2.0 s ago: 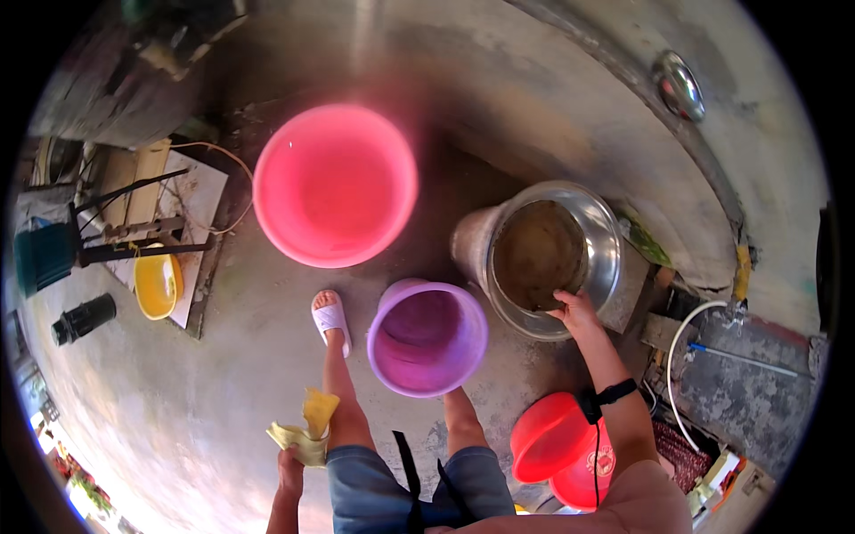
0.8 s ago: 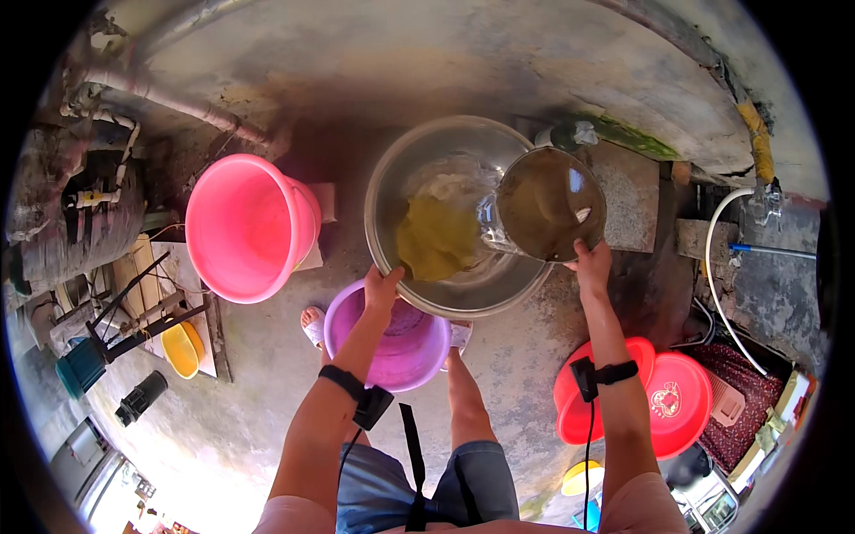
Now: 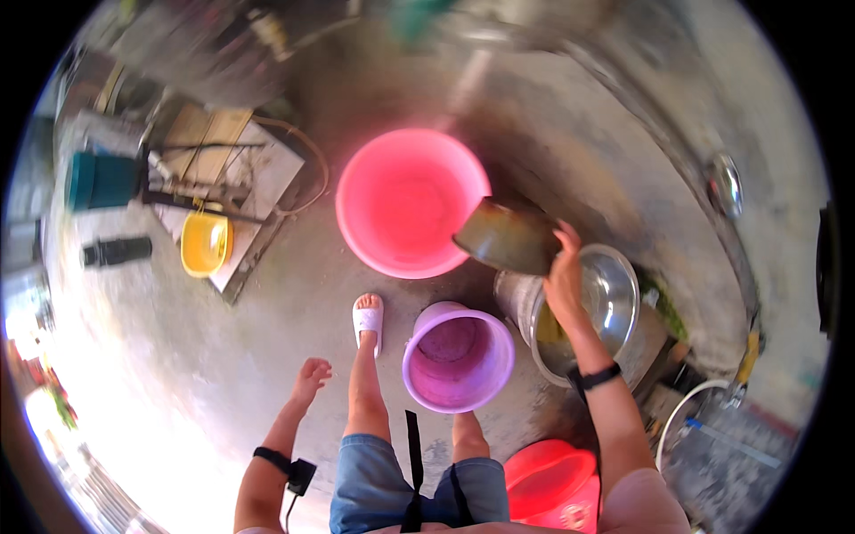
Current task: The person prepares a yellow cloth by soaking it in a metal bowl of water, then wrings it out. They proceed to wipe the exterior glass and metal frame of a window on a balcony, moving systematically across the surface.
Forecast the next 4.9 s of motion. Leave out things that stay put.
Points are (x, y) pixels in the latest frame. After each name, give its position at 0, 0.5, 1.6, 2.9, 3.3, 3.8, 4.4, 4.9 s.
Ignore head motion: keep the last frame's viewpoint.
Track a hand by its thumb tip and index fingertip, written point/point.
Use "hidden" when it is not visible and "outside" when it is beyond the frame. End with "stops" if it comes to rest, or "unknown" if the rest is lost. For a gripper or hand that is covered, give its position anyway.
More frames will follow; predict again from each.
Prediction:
large steel basin: (588, 315) (588, 315) (588, 315) (588, 315) (586, 312) (608, 353) outside outside
dark metal pot: (509, 238) (433, 202) (580, 297) (453, 215) (453, 215) (453, 215) hidden hidden
left hand: (324, 365)/(326, 364) (353, 449)/(325, 414) (372, 453)/(338, 410) (352, 415)/(349, 378) (522, 335)/(498, 324) (522, 400)/(513, 394) outside outside
right hand: (544, 265)/(557, 230) (455, 206)/(465, 187) (586, 328)/(589, 314) (499, 261)/(513, 243) (627, 316)/(632, 314) (676, 329)/(671, 335) outside outside

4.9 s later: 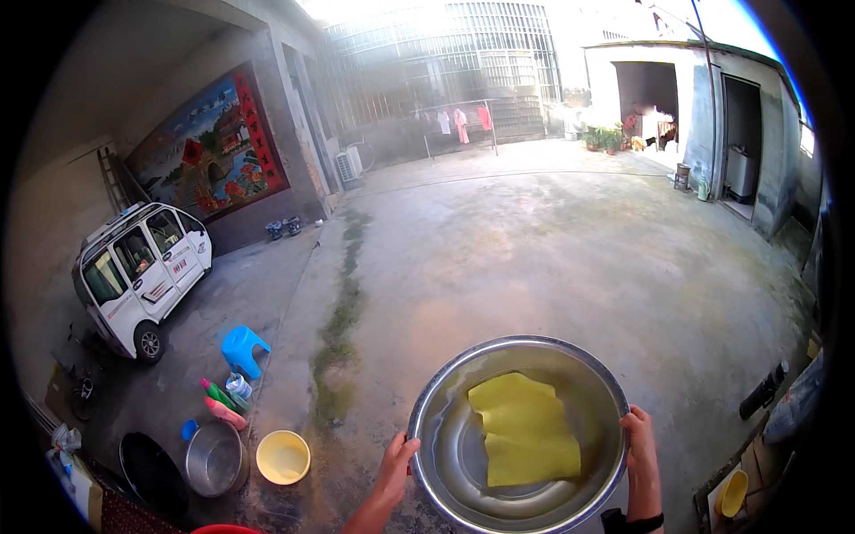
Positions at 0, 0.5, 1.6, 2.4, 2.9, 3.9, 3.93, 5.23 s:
large steel basin: (518, 438) (417, 262) (384, 166) (373, 152) (374, 148) (384, 139) (385, 139) (405, 170)
left hand: (411, 438)/(418, 434) (355, 284)/(360, 285) (358, 175)/(360, 177) (355, 156)/(356, 158) (359, 152)/(360, 153) (373, 139)/(374, 141) (373, 139)/(374, 141) (397, 174)/(397, 176)
right hand: (620, 422)/(615, 411) (479, 248)/(473, 249) (411, 161)/(409, 161) (392, 149)/(391, 151) (391, 144)/(390, 145) (398, 137)/(398, 137) (398, 136)/(398, 137) (415, 168)/(415, 168)

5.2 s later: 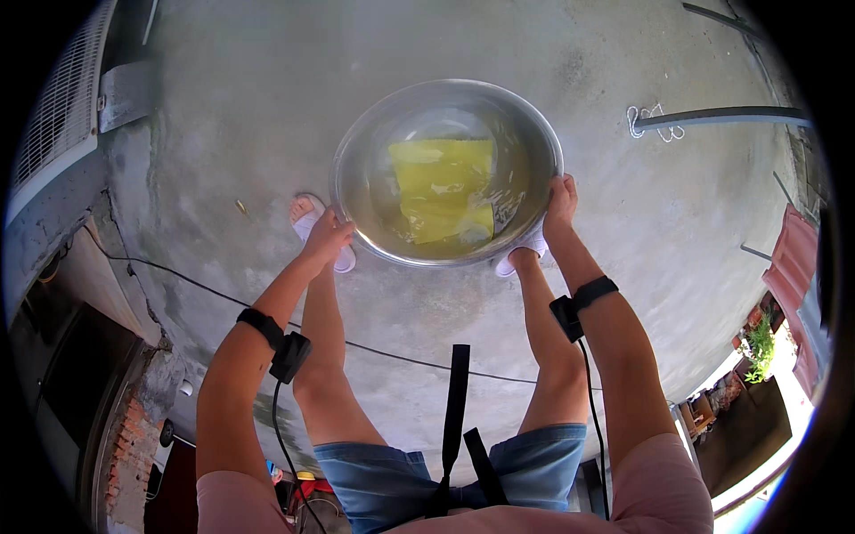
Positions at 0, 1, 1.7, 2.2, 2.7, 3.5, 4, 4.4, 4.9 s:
yellow cloth: (442, 190) (448, 137) (459, 212) (493, 224) (112, 246) hidden hidden hidden hidden
large steel basin: (448, 172) (454, 154) (454, 154) (454, 154) (454, 154) (454, 154) hidden hidden hidden
left hand: (351, 227)/(349, 214) (435, 208)/(417, 200) (450, 184)/(469, 190) (489, 200)/(501, 213) (206, 214)/(291, 155) unknown
right hand: (547, 182)/(546, 183) (462, 170)/(456, 148) (434, 223)/(449, 189) (496, 196)/(497, 210) (264, 397)/(233, 355) unknown

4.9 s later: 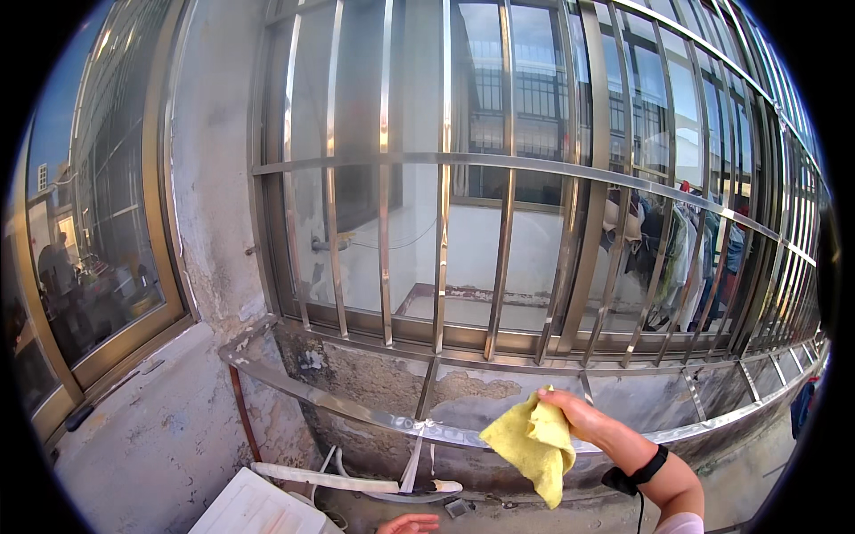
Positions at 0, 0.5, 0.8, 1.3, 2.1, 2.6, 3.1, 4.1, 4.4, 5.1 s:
yellow cloth: (532, 443) (521, 123) (484, 167) (506, 174) (517, 180) (545, 181) (595, 193) (292, 340) (297, 337) (321, 341)
left hand: (418, 524)/(432, 516) (358, 398)/(361, 390) (385, 403)/(383, 401) (381, 406)/(376, 412) (381, 409)/(372, 416) (382, 406)/(374, 413) (382, 406)/(374, 414) (317, 389)/(311, 384) stops
right hand: (537, 399)/(528, 406) (538, 129)/(523, 108) (464, 162)/(462, 142) (492, 166)/(491, 150) (511, 172)/(498, 150) (537, 166)/(537, 148) (609, 197)/(590, 180) (291, 333)/(289, 321) (299, 332)/(300, 328) (330, 338)/(323, 327)

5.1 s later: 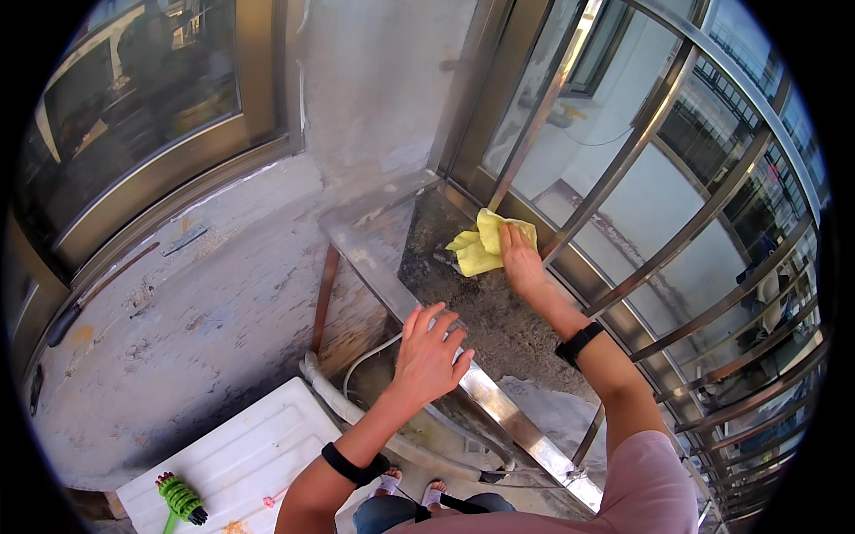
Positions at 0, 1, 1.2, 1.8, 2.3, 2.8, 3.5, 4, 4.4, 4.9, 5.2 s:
yellow cloth: (486, 243) (510, 262) (536, 299) (434, 180) (404, 179) (376, 260) (401, 299) (545, 462) (625, 531) (680, 531) (648, 408)
left hand: (471, 352)/(460, 334) (463, 347)/(458, 331) (460, 351)/(455, 334) (443, 406)/(442, 364) (226, 491)/(233, 469) (234, 481)/(241, 458) (287, 491)/(299, 465) (516, 461)/(526, 431) (536, 433)/(528, 413) (546, 442)/(536, 425) (549, 421)/(536, 414)
right hand: (501, 246)/(500, 226) (528, 274)/(529, 269) (547, 306)/(548, 301) (461, 183)/(458, 166) (406, 202)/(407, 194) (388, 233)/(368, 222) (424, 333)/(405, 292) (554, 496)/(551, 482) outside outside/(689, 533) (651, 416)/(660, 396)

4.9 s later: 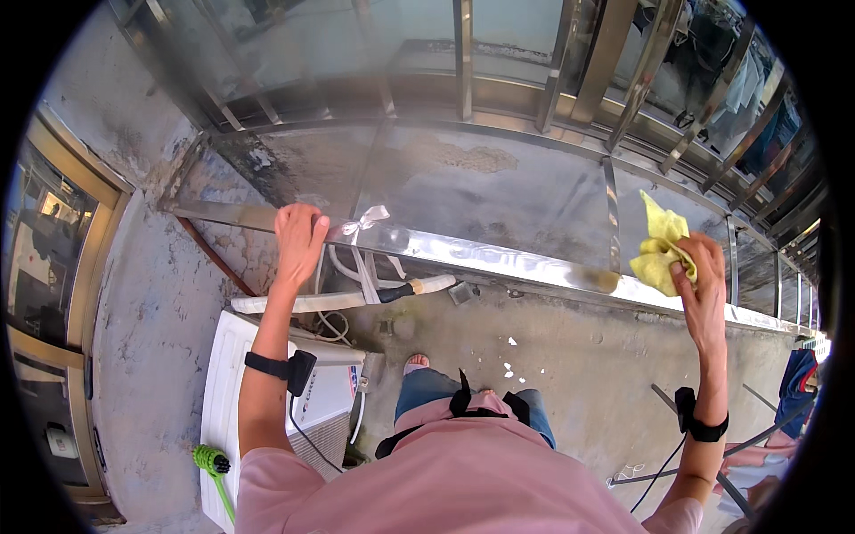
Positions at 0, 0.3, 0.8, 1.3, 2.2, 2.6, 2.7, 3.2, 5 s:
yellow cloth: (663, 248) (402, 121) (370, 195) (562, 235) (623, 286) (725, 315) (726, 312) (611, 169) (718, 300)
left hand: (327, 221)/(318, 214) (308, 202)/(304, 205) (318, 210)/(309, 216) (314, 211)/(307, 216) (391, 219)/(391, 214) (465, 240)/(459, 244) (466, 243)/(458, 249) (491, 249)/(480, 253) (649, 205)/(639, 204)
right hand: (683, 265)/(684, 247) (418, 124)/(402, 101) (377, 206)/(372, 189) (594, 197)/(605, 223) (606, 310)/(617, 279) (725, 309)/(723, 307) (725, 304)/(725, 307) (606, 175)/(605, 163) (729, 311)/(727, 307)

